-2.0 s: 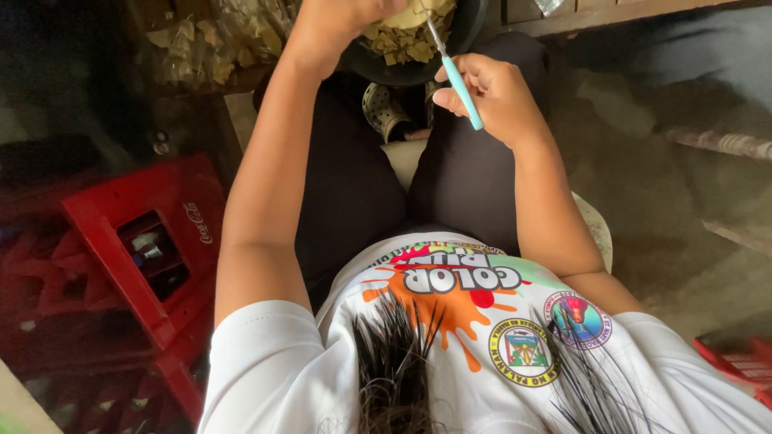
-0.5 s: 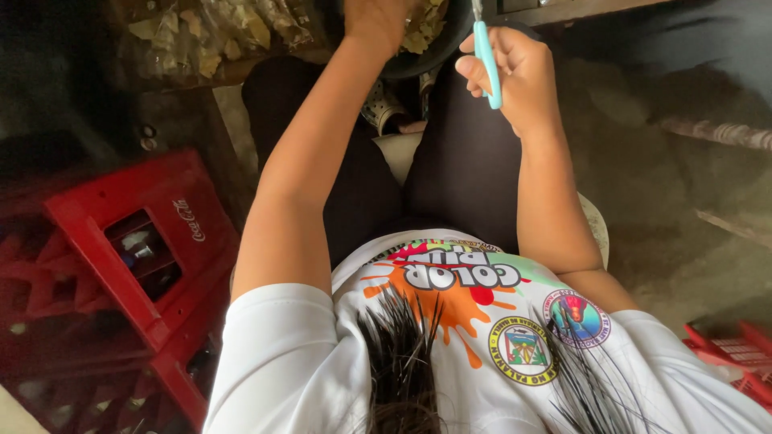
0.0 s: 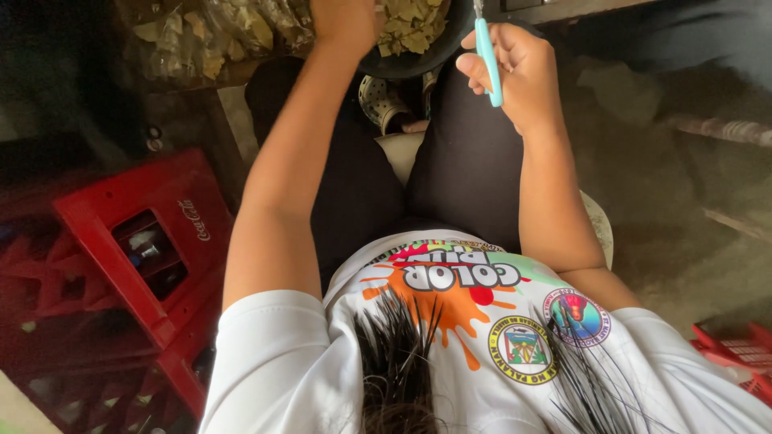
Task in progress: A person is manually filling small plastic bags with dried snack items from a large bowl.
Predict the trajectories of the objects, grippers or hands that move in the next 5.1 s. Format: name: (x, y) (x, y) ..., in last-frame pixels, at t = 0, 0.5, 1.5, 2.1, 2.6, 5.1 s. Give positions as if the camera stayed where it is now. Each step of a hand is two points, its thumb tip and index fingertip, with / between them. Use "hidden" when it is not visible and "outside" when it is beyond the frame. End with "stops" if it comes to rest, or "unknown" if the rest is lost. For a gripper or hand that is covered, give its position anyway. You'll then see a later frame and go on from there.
light blue scissors: (481, 27) (467, 36) (449, 51) (445, 53) (488, 22) (456, 49)
right hand: (458, 59)/(466, 52) (450, 75)/(453, 63) (435, 89)/(450, 87) (429, 92)/(449, 89) (461, 61)/(477, 53) (441, 87)/(442, 79)

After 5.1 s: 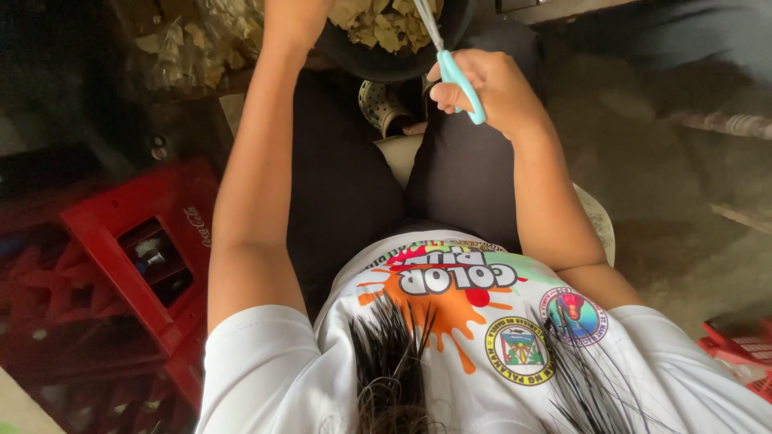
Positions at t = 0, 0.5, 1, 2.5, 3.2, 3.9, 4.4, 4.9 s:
light blue scissors: (443, 54) (438, 41) (436, 45) outside stops
small clear plastic bag: hidden hidden hidden (360, 8) (397, 51) (390, 41) (351, 26) (365, 31)
right hand: (431, 91)/(433, 82) (421, 75)/(432, 76) (417, 82)/(438, 87) unknown

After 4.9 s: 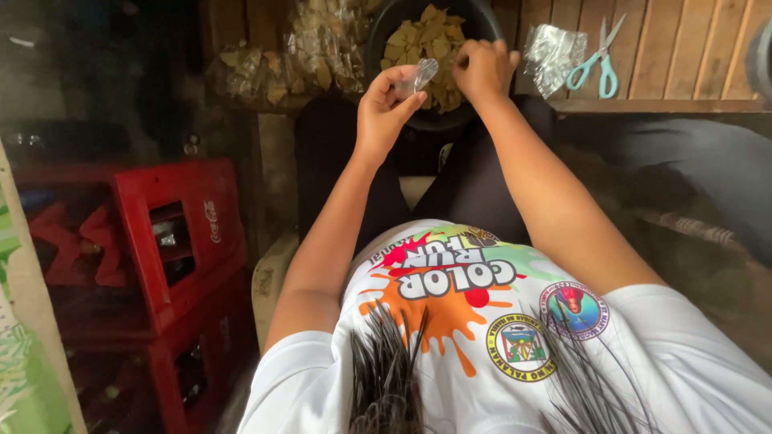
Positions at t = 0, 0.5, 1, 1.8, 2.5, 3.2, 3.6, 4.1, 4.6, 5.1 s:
small clear plastic bag: (415, 80) (441, 50) (427, 54) (423, 68) (432, 73) (436, 72) (442, 68) (437, 64) stops
dried bay leaf piece: hidden (476, 32) (449, 54) (441, 70) (443, 77) (439, 70) (447, 68) (444, 63) stops
left hand: (421, 93)/(416, 72) (439, 70)/(443, 30) (423, 69)/(432, 31) (424, 67)/(432, 52) (432, 69)/(433, 44) (434, 64)/(430, 40) (431, 66)/(442, 60) (419, 53)/(427, 64) (420, 58)/(436, 52) (422, 67)/(428, 69)
right hand: (456, 63)/(457, 64) (487, 35)/(486, 30) (458, 54)/(456, 49) (453, 72)/(456, 72) (452, 69)/(452, 66) (435, 82)/(441, 76) (457, 63)/(457, 63) (456, 63)/(451, 62) (439, 80)/(426, 65) (450, 68)/(441, 61)

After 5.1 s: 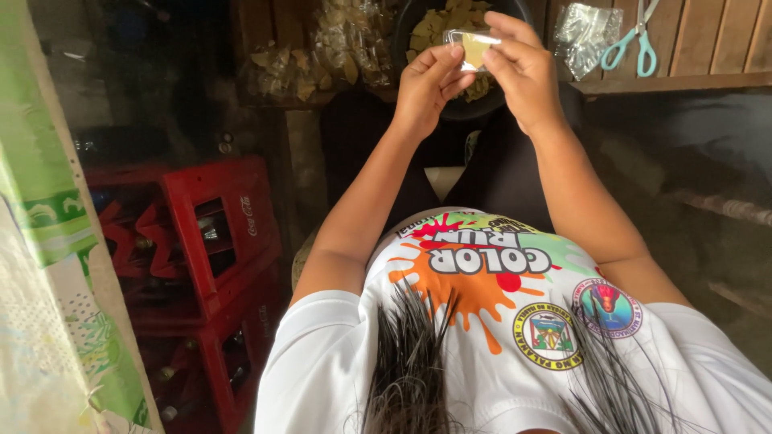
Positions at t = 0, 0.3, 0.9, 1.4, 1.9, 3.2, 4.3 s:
small clear plastic bag: (472, 49) (467, 56) (468, 54) (457, 39) (426, 45) (437, 49) (451, 61)
dried bay leaf piece: (475, 49) (467, 54) (466, 57) (446, 42) (416, 52) (429, 51) (445, 64)
dried bay leaf piece: hidden hidden hidden hidden hidden (489, 30) (456, 64)
left hand: (458, 52)/(463, 54) (466, 57)/(478, 47) (467, 60)/(473, 50) (454, 55)/(449, 27) (401, 46)/(410, 37) (412, 48)/(428, 36) (434, 52)/(446, 37)
right hand: (487, 52)/(477, 44) (482, 57)/(470, 57) (485, 59)/(483, 40) (507, 44)/(501, 22) (458, 79)/(464, 88) (508, 20)/(516, 19) (470, 48)/(469, 50)

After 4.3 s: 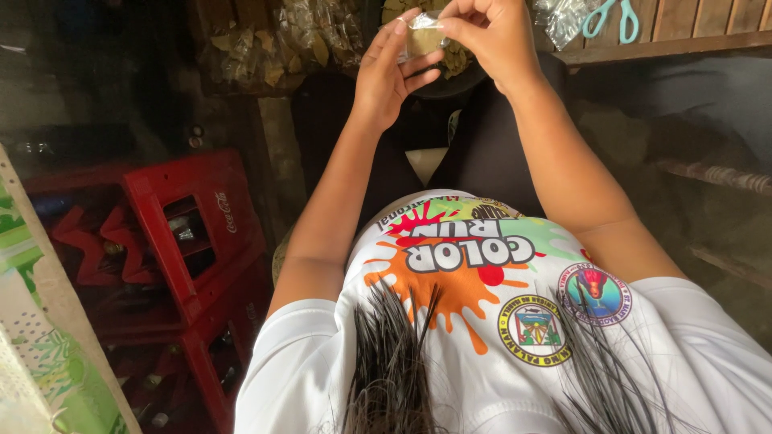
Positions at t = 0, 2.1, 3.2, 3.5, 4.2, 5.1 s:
small clear plastic bag: (422, 37) hidden (272, 66) (267, 70) (254, 68) hidden
right hand: (440, 21)/(440, 23) (566, 56)/(568, 38) (573, 44)/(568, 20) (591, 71)/(553, 31) (554, 42)/(563, 30) outside

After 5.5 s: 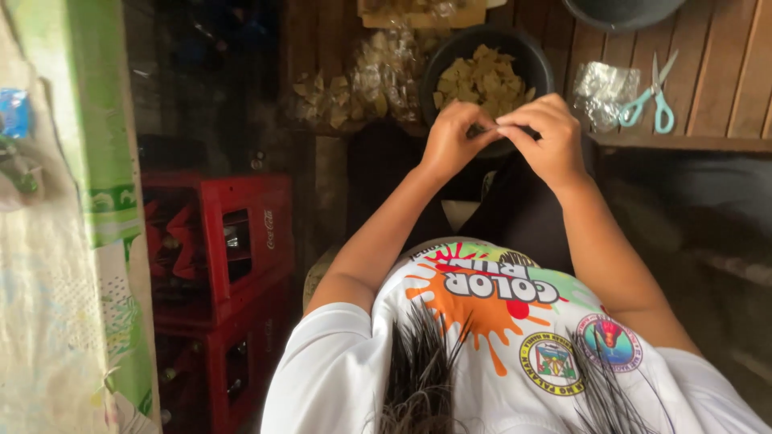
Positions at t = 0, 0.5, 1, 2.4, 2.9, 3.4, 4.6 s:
small clear plastic bag: (496, 127) (509, 120) (466, 109) (501, 148) (495, 143) (494, 117) (490, 117)
left hand: (503, 132)/(489, 132) (497, 120)/(501, 116) (465, 101)/(480, 91) (492, 141)/(507, 135) (493, 140)/(495, 135) (484, 117)/(489, 113) (466, 107)/(467, 115)
right hand: (498, 122)/(501, 121) (521, 112)/(523, 106) (614, 80)/(625, 65) (500, 157)/(505, 139) (498, 151)/(502, 133) (504, 136)/(504, 117) (491, 130)/(483, 113)

